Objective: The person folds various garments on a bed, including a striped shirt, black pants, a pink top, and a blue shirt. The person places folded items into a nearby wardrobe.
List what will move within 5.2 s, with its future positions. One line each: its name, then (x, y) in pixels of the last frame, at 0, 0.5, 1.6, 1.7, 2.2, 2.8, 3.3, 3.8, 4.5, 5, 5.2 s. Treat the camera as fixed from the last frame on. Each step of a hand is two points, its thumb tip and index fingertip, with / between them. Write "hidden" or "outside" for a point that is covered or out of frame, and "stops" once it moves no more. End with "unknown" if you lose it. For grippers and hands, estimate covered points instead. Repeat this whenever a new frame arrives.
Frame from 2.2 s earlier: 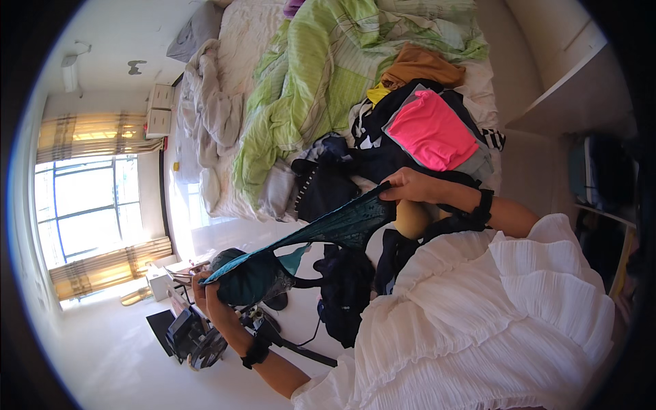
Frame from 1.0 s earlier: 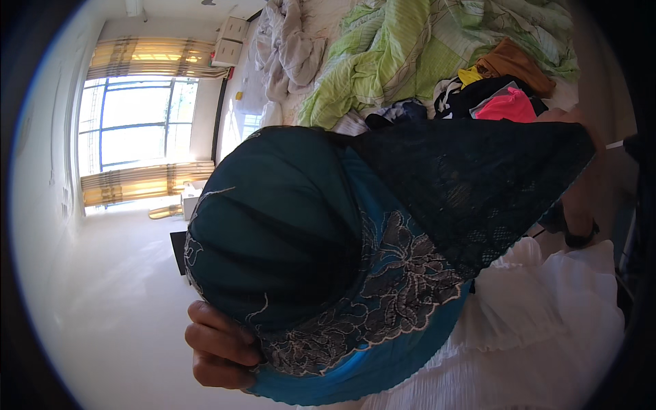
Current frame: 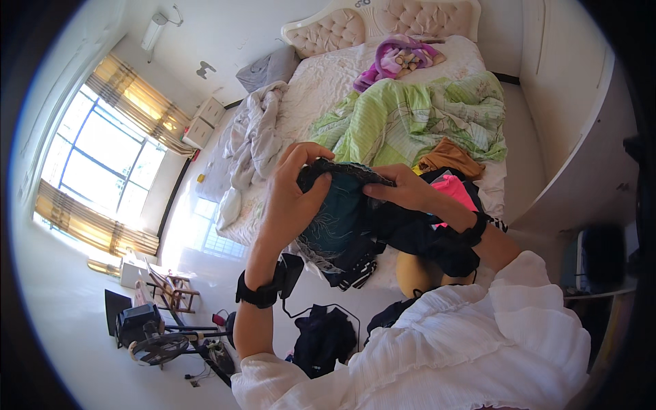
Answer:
teal lace bra: (343, 210) (390, 244) (553, 314) (569, 319) (596, 318) hidden hidden hidden hidden hidden hidden
left hand: (323, 178)/(320, 157) (360, 235)/(372, 235) (553, 310)/(558, 298) (567, 301)/(572, 293) (605, 293)/(616, 279) unknown
right hand: (366, 193)/(358, 185) (429, 212)/(421, 211) (585, 311)/(587, 315) (601, 317)/(604, 311) (607, 318)/(613, 313) (623, 304)/(625, 294) unknown

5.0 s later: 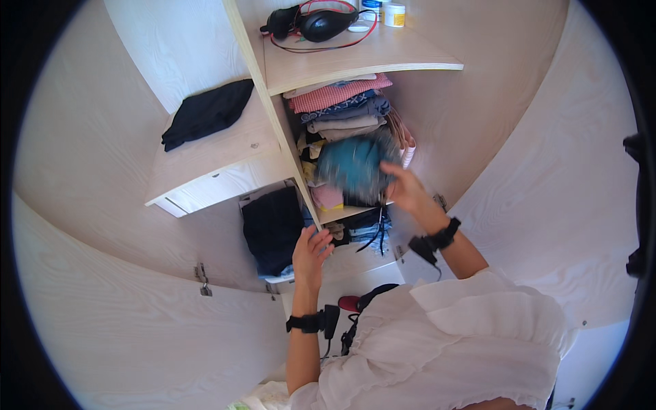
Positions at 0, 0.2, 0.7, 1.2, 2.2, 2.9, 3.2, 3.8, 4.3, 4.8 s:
teal lace bra: (356, 167) (379, 93) (374, 73) (363, 246) hidden hidden hidden hidden hidden hidden
left hand: (304, 232)/(315, 227) (292, 277)/(299, 272) (277, 349)/(282, 343) (323, 367)/(326, 364) (357, 403)/(359, 404) (344, 372)/(345, 374) (345, 370)/(346, 371) (347, 399)/(344, 396) outside unknown
right hand: (383, 164)/(375, 158) (389, 86)/(382, 88) (379, 64)/(374, 64) (382, 243)/(376, 234) (332, 201)/(332, 196) (328, 207)/(328, 201) (324, 204)/(325, 198) (379, 326)/(380, 325) (399, 369)/(396, 367) outside

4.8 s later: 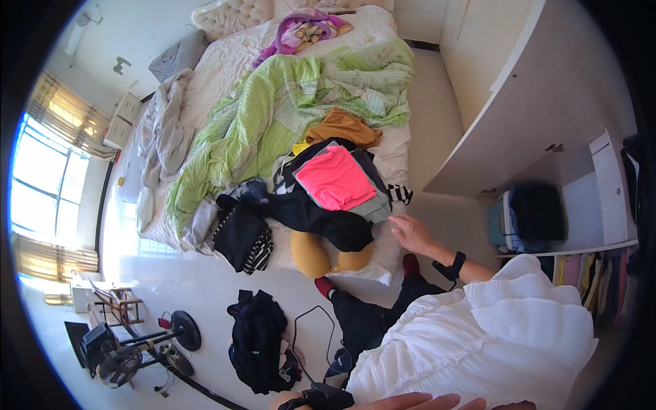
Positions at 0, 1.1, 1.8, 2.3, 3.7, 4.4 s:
bright pink top: (335, 178) (341, 201) (353, 207) (362, 201) (316, 215) (317, 220)
left hand: outside (275, 208)/(297, 199) (312, 214)/(322, 212) (313, 208)/(318, 208) (248, 221)/(256, 218) (255, 232)/(266, 230)
right hand: (394, 231)/(391, 218) (343, 178)/(335, 182) (323, 214)/(327, 208) (378, 163)/(376, 165) (368, 187)/(372, 183) (302, 195)/(299, 182)

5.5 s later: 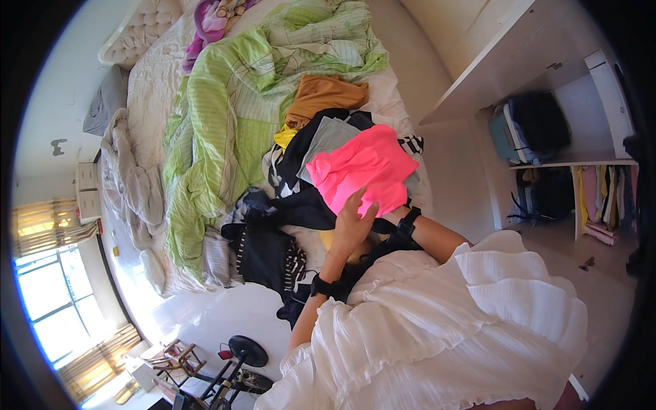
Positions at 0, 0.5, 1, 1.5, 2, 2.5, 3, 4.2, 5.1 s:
bright pink top: (364, 172) (353, 175) (343, 188) (336, 198) (339, 201) (323, 196) (326, 198) (327, 199) (361, 173)
left hand: (375, 206)/(362, 187) (289, 203)/(300, 190) (284, 232)/(305, 225) (309, 229)/(311, 228) (278, 262)/(282, 255) (255, 252)/(252, 241) (268, 246)/(262, 231) (267, 256)/(272, 248) (329, 190)/(327, 195)
right hand: (365, 187)/(357, 184) (324, 203)/(321, 186) (337, 252)/(320, 243) (346, 165)/(341, 156) (411, 156)/(410, 167) (407, 156)/(412, 149) (297, 185)/(284, 165) (281, 219)/(284, 214) (364, 176)/(364, 162)

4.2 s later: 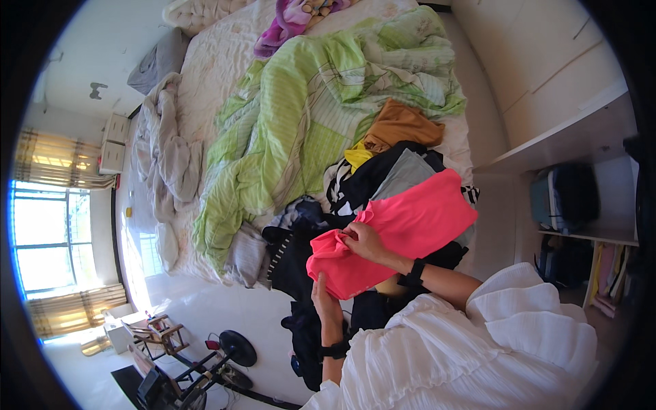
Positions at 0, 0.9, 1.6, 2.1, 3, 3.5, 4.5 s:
bright pink top: (395, 231) (424, 212) (407, 211) (414, 201) (428, 200) (424, 221) (423, 222)
left hand: (322, 273)/(327, 265) (391, 220)/(386, 225) (355, 231)/(359, 238) (385, 219)/(377, 210) (400, 187)/(392, 192) (385, 230)/(384, 231) (398, 226)/(395, 223)
right hand: (342, 238)/(345, 234) (431, 216)/(435, 203) (367, 261)/(370, 225) (439, 207)/(423, 188) (431, 234)/(425, 219) (430, 267)/(426, 247) (436, 191)/(437, 196)

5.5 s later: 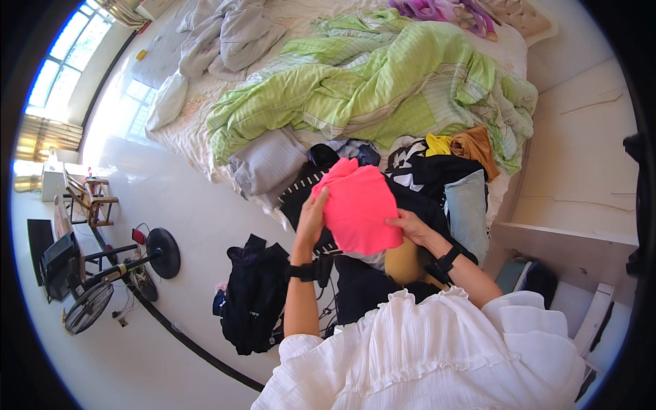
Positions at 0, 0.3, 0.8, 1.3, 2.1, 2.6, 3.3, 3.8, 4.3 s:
bright pink top: (358, 207) (322, 217) (324, 228) (321, 211) stops
black pants with blue and red trim: (410, 200) (410, 200) (375, 183) (431, 175) (477, 353) (472, 406) outside outside outside
left hand: (325, 190)/(333, 186) (303, 221)/(297, 223) (306, 239)/(299, 236) (328, 198)/(327, 196) (473, 354)/(489, 343) outside outside outside outside
right hand: (386, 224)/(383, 216) (387, 222)/(389, 217) (368, 165)/(376, 162) (464, 157)/(453, 150) (483, 363)/(505, 342) outside outside outside outside

